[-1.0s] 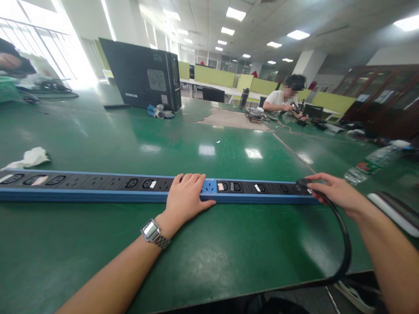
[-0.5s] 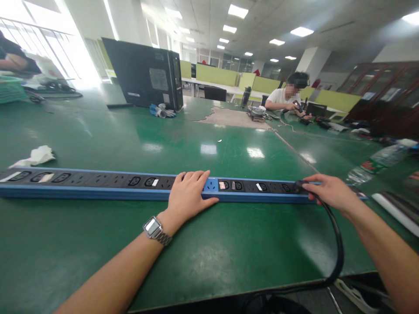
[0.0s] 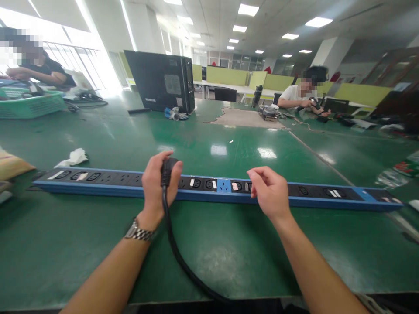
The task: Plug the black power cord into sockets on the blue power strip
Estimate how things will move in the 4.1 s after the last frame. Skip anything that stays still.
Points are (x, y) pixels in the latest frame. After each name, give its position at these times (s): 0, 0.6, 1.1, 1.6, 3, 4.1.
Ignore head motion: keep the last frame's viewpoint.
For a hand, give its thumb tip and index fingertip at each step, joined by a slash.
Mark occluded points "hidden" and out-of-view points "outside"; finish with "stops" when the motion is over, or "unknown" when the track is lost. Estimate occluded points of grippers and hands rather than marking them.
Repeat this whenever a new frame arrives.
black power cord with plug: (174, 247) (163, 247) (224, 242) (227, 238) (372, 250) (260, 248)
left hand: (151, 169)/(145, 159) (153, 186)/(154, 174) (196, 187)/(195, 178) (185, 199)/(184, 176) (185, 200)/(183, 176) (167, 189)/(173, 176)
right hand: (217, 176)/(214, 180) (219, 183)/(217, 191) (218, 183)/(215, 190) (190, 182)/(192, 172) (293, 191)/(288, 184) (205, 192)/(202, 183)

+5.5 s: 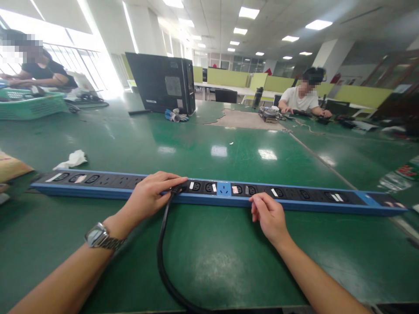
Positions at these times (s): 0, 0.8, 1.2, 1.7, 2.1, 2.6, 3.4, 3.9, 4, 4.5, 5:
black power cord with plug: (160, 251) (225, 246) (234, 249) (233, 249) (221, 247) (233, 250) (308, 254) (338, 249) (375, 251) (384, 260) (326, 254)
left hand: (145, 190)/(156, 181) (188, 188)/(197, 179) (188, 187)/(196, 176) (187, 186)/(197, 177) (185, 187)/(195, 177) (191, 200)/(191, 173) (189, 203)/(189, 180) (189, 203)/(190, 180) (189, 203)/(190, 180) (189, 203)/(190, 179) (206, 204)/(204, 174)
right hand: (223, 197)/(218, 203) (222, 196)/(217, 201) (221, 197)/(217, 202) (220, 197)/(216, 203) (218, 198)/(215, 205) (205, 190)/(203, 206) (240, 184)/(243, 197) (273, 170)/(270, 185) (292, 171)/(294, 185) (295, 192)/(306, 205) (247, 186)/(253, 205)

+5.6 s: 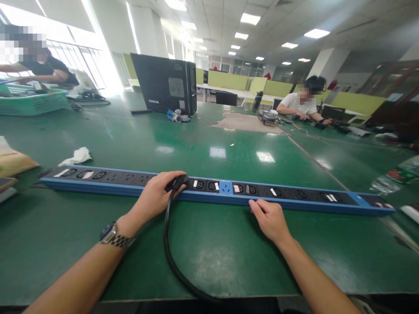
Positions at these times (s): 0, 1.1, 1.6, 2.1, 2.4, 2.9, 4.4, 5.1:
black power cord with plug: (166, 244) (226, 245) (244, 240) (299, 252) (310, 247) (371, 255) (168, 243) (303, 248)
left hand: (154, 187)/(154, 177) (195, 190)/(199, 181) (187, 200)/(187, 178) (188, 200)/(188, 178) (189, 200)/(188, 178) (188, 200)/(187, 178) (156, 180)/(154, 170) (180, 192)/(173, 171)
right hand: (219, 202)/(222, 217) (218, 201)/(223, 217) (209, 168)/(205, 183) (236, 185)/(238, 198) (260, 176)/(257, 190) (286, 192)/(291, 204) (207, 199)/(218, 217) (245, 185)/(249, 198)

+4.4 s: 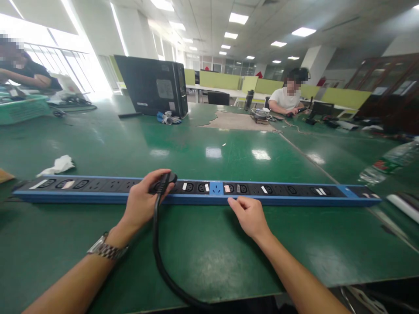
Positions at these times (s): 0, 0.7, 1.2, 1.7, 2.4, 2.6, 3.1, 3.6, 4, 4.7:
black power cord with plug: (156, 249) (292, 242) (228, 244) (221, 245) (290, 244) (293, 246) (310, 238) (359, 244) (304, 243) (167, 251)
left hand: (143, 185)/(141, 174) (170, 194)/(163, 174) (179, 197)/(179, 175) (182, 190)/(188, 181) (206, 199)/(209, 171) (187, 191)/(183, 176) (189, 192)/(184, 183) (189, 193)/(184, 183) (208, 210)/(205, 180) (141, 191)/(145, 178)
right hand: (197, 200)/(210, 217) (235, 183)/(239, 196) (187, 183)/(185, 198) (222, 190)/(222, 208) (231, 181)/(231, 197) (233, 180)/(234, 195) (257, 165)/(255, 182) (275, 184)/(280, 200) (224, 188)/(237, 208) (215, 210)/(221, 224)

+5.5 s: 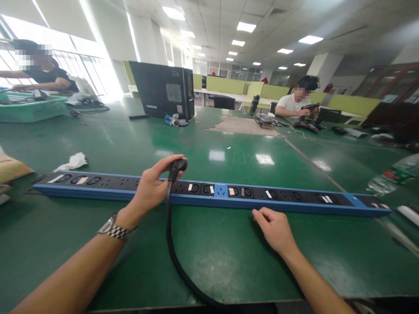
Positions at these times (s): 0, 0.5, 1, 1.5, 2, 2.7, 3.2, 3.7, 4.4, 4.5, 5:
black power cord with plug: (170, 242) (224, 249) (262, 250) (286, 252) (371, 260) (245, 255) (165, 250) (171, 247) (222, 250) (223, 247) (276, 252)
left hand: (155, 174)/(156, 157) (186, 193)/(194, 183) (202, 204)/(211, 179) (191, 203)/(192, 181) (189, 202)/(192, 182) (204, 203)/(213, 194) (155, 189)/(155, 180) (158, 179)/(160, 170) (194, 191)/(197, 183) (197, 187)/(200, 175) (216, 206)/(227, 182)
right hand: (221, 211)/(225, 225) (223, 210)/(227, 225) (214, 186)/(214, 204) (229, 189)/(230, 202) (285, 191)/(286, 201) (219, 208)/(219, 218) (223, 214)/(225, 228) (222, 213)/(226, 228) (224, 213)/(226, 227) (227, 208)/(227, 222) (226, 197)/(224, 208)

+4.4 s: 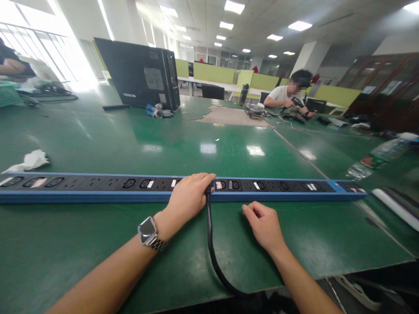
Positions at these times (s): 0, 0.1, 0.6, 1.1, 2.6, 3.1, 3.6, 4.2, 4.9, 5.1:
black power cord with plug: (210, 244) (210, 243) (263, 244) (279, 241) (342, 236) (157, 251) (137, 254) (147, 252) (152, 244) (211, 240)
left hand: (181, 187)/(184, 178) (184, 182)/(187, 169) (204, 201)/(214, 175) (164, 185)/(160, 169) (184, 195)/(180, 167) (135, 185)/(132, 174) (136, 188)/(136, 178) (134, 183)/(137, 169) (135, 176)/(136, 161) (172, 183)/(174, 171)
right hand: (212, 207)/(215, 220) (215, 201)/(216, 215) (213, 191)/(212, 202) (224, 180)/(225, 189) (255, 174)/(258, 189) (207, 210)/(213, 227) (208, 216)/(214, 233) stops

